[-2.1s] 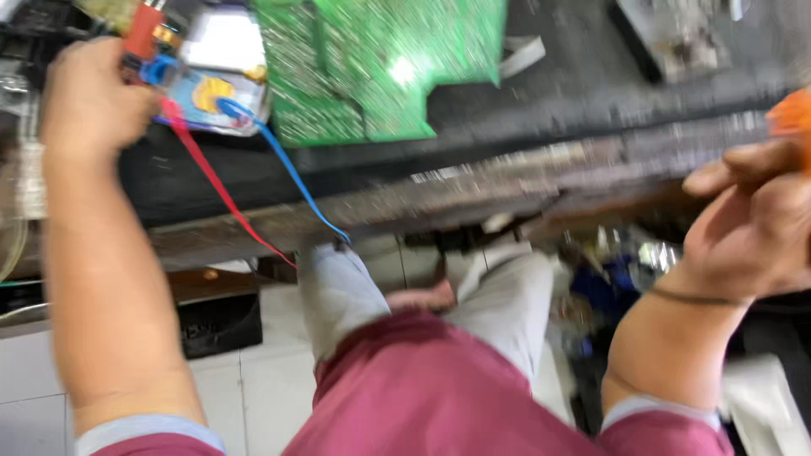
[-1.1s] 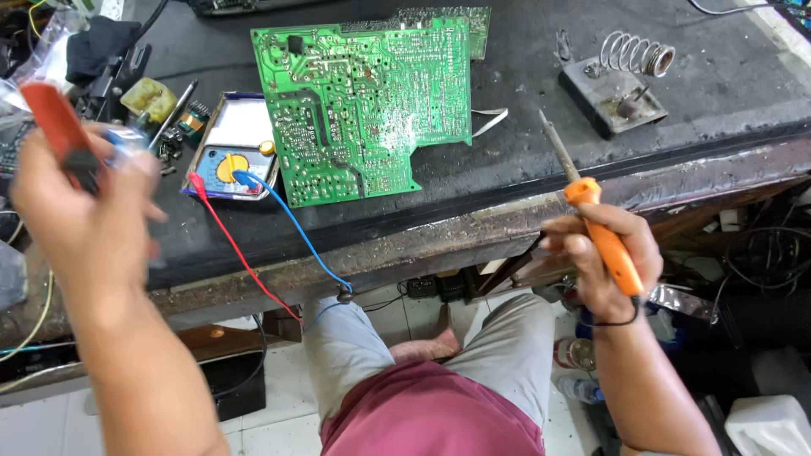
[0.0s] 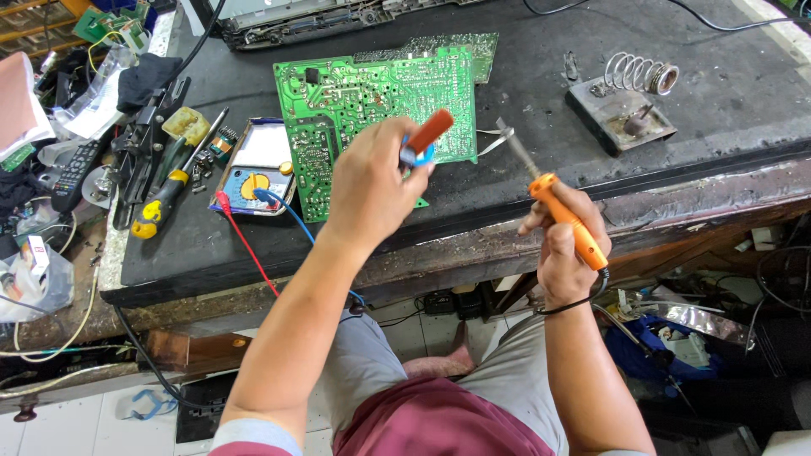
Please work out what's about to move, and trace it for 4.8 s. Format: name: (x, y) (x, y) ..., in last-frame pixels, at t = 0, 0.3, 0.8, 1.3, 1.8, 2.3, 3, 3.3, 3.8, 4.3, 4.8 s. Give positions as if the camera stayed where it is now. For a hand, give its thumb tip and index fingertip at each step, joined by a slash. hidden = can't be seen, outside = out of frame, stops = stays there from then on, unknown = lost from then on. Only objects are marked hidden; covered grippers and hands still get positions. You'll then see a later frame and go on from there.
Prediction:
orange soldering iron: (546, 193) (528, 198) (530, 193) (521, 194) (507, 200) (506, 201) (507, 202) (509, 201) (511, 204) (525, 198) (524, 194)
red and black desoldering pump: (413, 148) (427, 138) (435, 137) (437, 139) (440, 141) (442, 142) (409, 146) (175, 194) (164, 200) (163, 206) (371, 136)
blue solder wire spool: (419, 155) (432, 142) (440, 138) (441, 140) (443, 140) (445, 137) (413, 152) (199, 188) (183, 197) (197, 210) (191, 215)
left hand: (427, 165)/(414, 135) (432, 154)/(427, 119) (436, 156)/(433, 121) (435, 157)/(433, 122) (436, 158)/(435, 124) (439, 158)/(437, 128) (419, 161)/(407, 134) (215, 187)/(183, 187) (196, 196)/(171, 205) (162, 194)/(165, 200) (398, 139)/(398, 114)
right hand: (561, 221)/(559, 189) (525, 215)/(544, 198) (532, 209)/(550, 193) (521, 212)/(537, 195) (500, 224)/(508, 205) (505, 222)/(503, 208) (503, 225)/(509, 208) (504, 226)/(513, 210) (505, 226)/(518, 210) (528, 213)/(539, 200) (529, 208)/(540, 196)

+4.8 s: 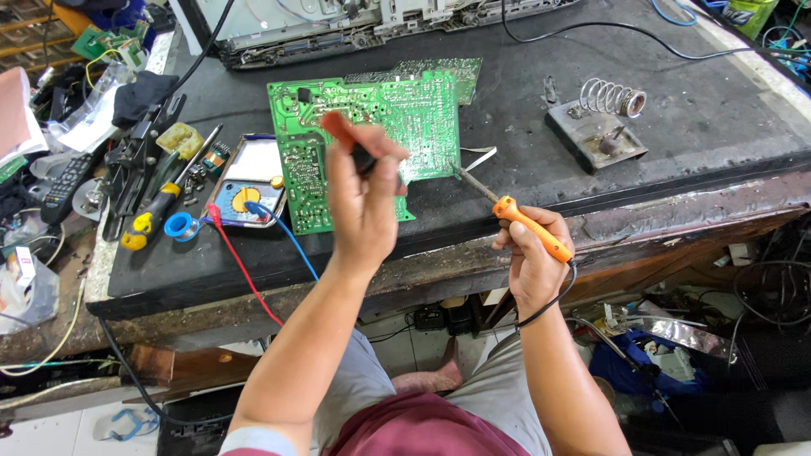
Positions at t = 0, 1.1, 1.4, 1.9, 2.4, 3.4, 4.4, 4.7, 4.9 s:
orange soldering iron: (509, 212) (513, 215) (540, 211) (532, 210) (517, 212) (511, 210) (526, 216) (535, 212) (517, 211)
red and black desoldering pump: (361, 155) (464, 136) (472, 148) (405, 184) (417, 242) (418, 125) (451, 139) (408, 218) (416, 225)
left hand: (386, 158)/(387, 135) (482, 141)/(488, 131) (495, 160)/(498, 135) (439, 204)/(440, 203) (414, 239)/(438, 251) (440, 129)/(437, 116) (474, 145)/(474, 137) (373, 218)/(428, 255) (412, 221)/(438, 256)
right hand: (515, 225)/(525, 213) (522, 228)/(530, 216) (548, 225)/(556, 213) (539, 225)/(549, 213) (525, 223)/(533, 212) (518, 227)/(525, 214) (534, 230)/(542, 216) (542, 228)/(554, 214) (522, 227)/(534, 213)

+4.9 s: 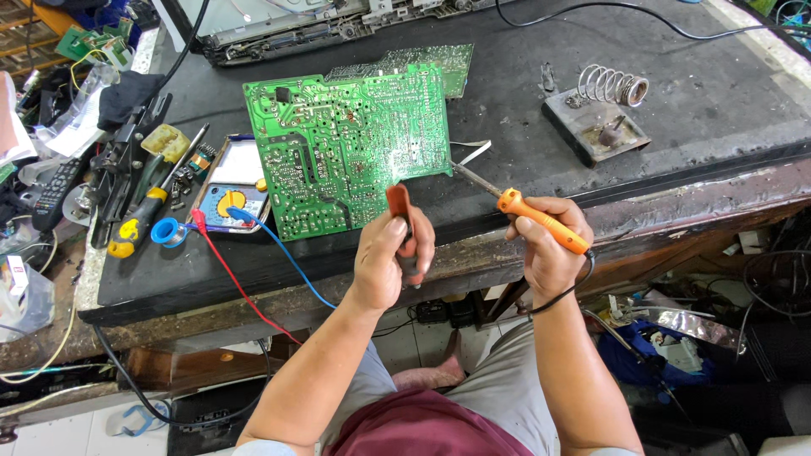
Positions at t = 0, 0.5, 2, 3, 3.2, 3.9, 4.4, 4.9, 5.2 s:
orange soldering iron: (514, 204) (510, 195) (547, 197) (508, 199) (509, 199) (509, 199) (540, 205) (514, 202) (512, 198)
red and black desoldering pump: (404, 224) (377, 136) (392, 182) (355, 142) (367, 135) (379, 136) (388, 147) (386, 242) (390, 245)
left hand: (400, 220)/(429, 255) (398, 137)/(406, 125) (392, 177)/(400, 169) (367, 135)/(368, 124) (382, 126)/(380, 116) (400, 130)/(398, 120) (385, 137)/(395, 132) (369, 226)/(406, 256) (389, 227)/(406, 232)
right hand: (520, 220)/(533, 205) (516, 210)/(526, 195) (554, 215)/(567, 200) (515, 215)/(526, 199) (514, 214)/(524, 200) (515, 215)/(525, 201) (547, 222)/(557, 206) (515, 221)/(531, 202) (515, 215)/(530, 197)

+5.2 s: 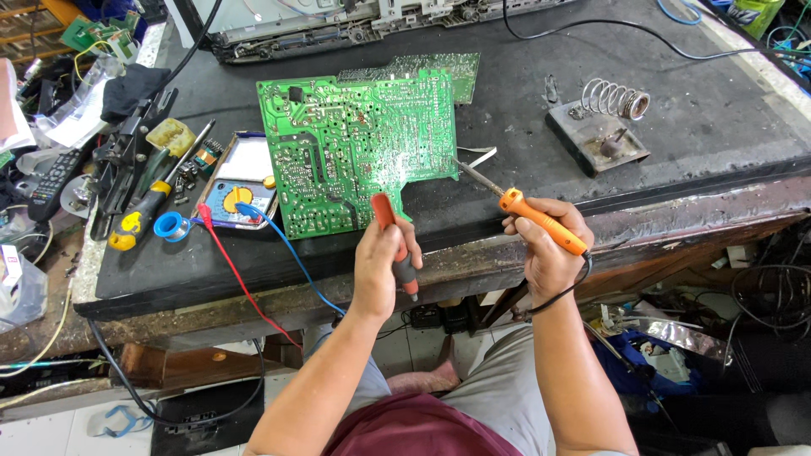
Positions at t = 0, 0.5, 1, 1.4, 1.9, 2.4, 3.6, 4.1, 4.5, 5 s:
orange soldering iron: (516, 204) (520, 200) (518, 201) (518, 201) (522, 196) (522, 183) (519, 196) (548, 199) (540, 200) (527, 197)
red and black desoldering pump: (397, 246) (404, 242) (412, 238) (418, 230) (421, 230) (421, 229) (418, 117) (428, 179) (414, 254) (385, 163)
left hand: (396, 229)/(412, 234) (424, 245)/(421, 233) (419, 226)/(421, 196) (424, 215)/(426, 185) (428, 213)/(431, 183) (435, 224)/(438, 208) (440, 118)/(438, 107) (461, 195)/(468, 198) (418, 252)/(437, 265) (410, 169)/(417, 159)
right hand: (518, 221)/(533, 203) (522, 218)/(536, 201) (520, 222)/(536, 203) (520, 224)/(533, 201) (526, 216)/(538, 194) (526, 199)/(537, 174) (526, 215)/(532, 194) (557, 215)/(566, 199) (548, 218)/(558, 201) (538, 213)/(546, 198)

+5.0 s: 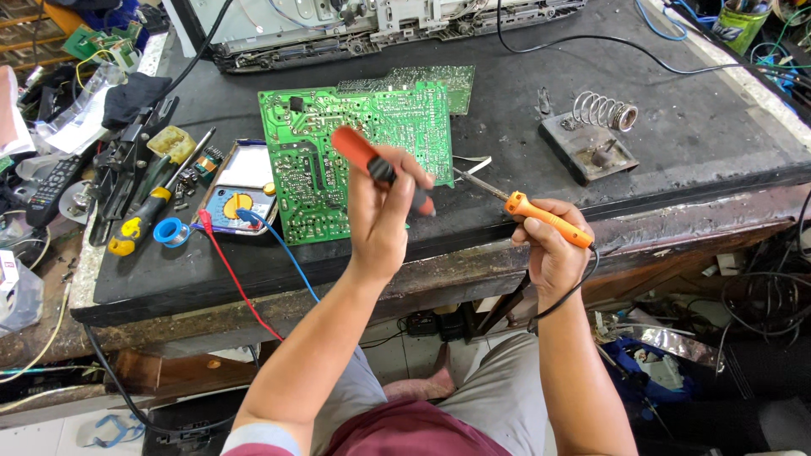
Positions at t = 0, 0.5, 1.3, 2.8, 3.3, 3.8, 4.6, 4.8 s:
red and black desoldering pump: (384, 171) (410, 130) (413, 135) (402, 242) (401, 236) (395, 202) (429, 137) (434, 139)
left hand: (408, 176)/(415, 167) (433, 137)/(431, 115) (432, 141)/(433, 125) (386, 227)/(424, 263) (419, 239)/(420, 225) (416, 204)/(420, 198) (452, 140)/(450, 131) (455, 144)/(455, 137)

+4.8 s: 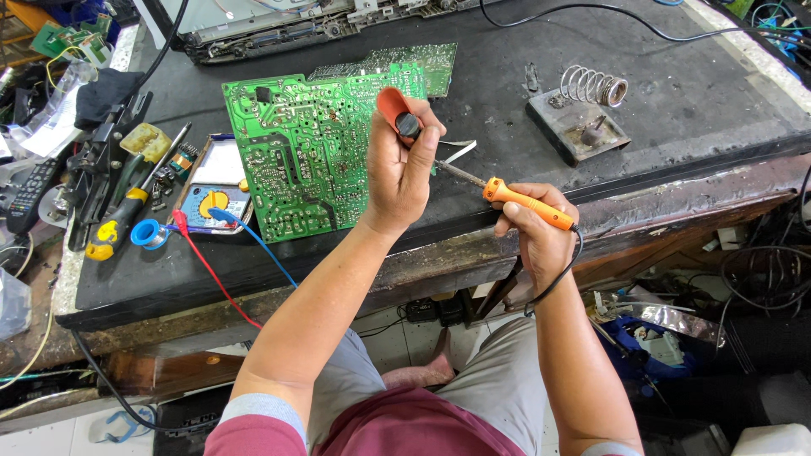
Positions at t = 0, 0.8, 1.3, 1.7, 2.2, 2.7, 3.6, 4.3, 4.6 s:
orange soldering iron: (499, 191) (505, 202) (508, 192) (505, 191) (502, 190) (502, 189) (488, 210) (468, 213) (469, 211)
red and black desoldering pump: (407, 124) (379, 254) (366, 231) (374, 138) (398, 118) (416, 115) (398, 229) stops
left hand: (429, 128)/(429, 120) (362, 237)/(399, 274) (380, 230)/(393, 225) (400, 146)/(403, 130) (424, 126)/(422, 114) (440, 128)/(440, 110) (425, 221)/(410, 174) stops
right hand: (510, 204)/(516, 187) (509, 220)/(525, 201) (518, 207)/(525, 193) (516, 205)/(522, 192) (513, 203)/(515, 190) (513, 203)/(514, 190) (484, 223)/(503, 211) (460, 228)/(469, 221) (464, 230)/(480, 216)

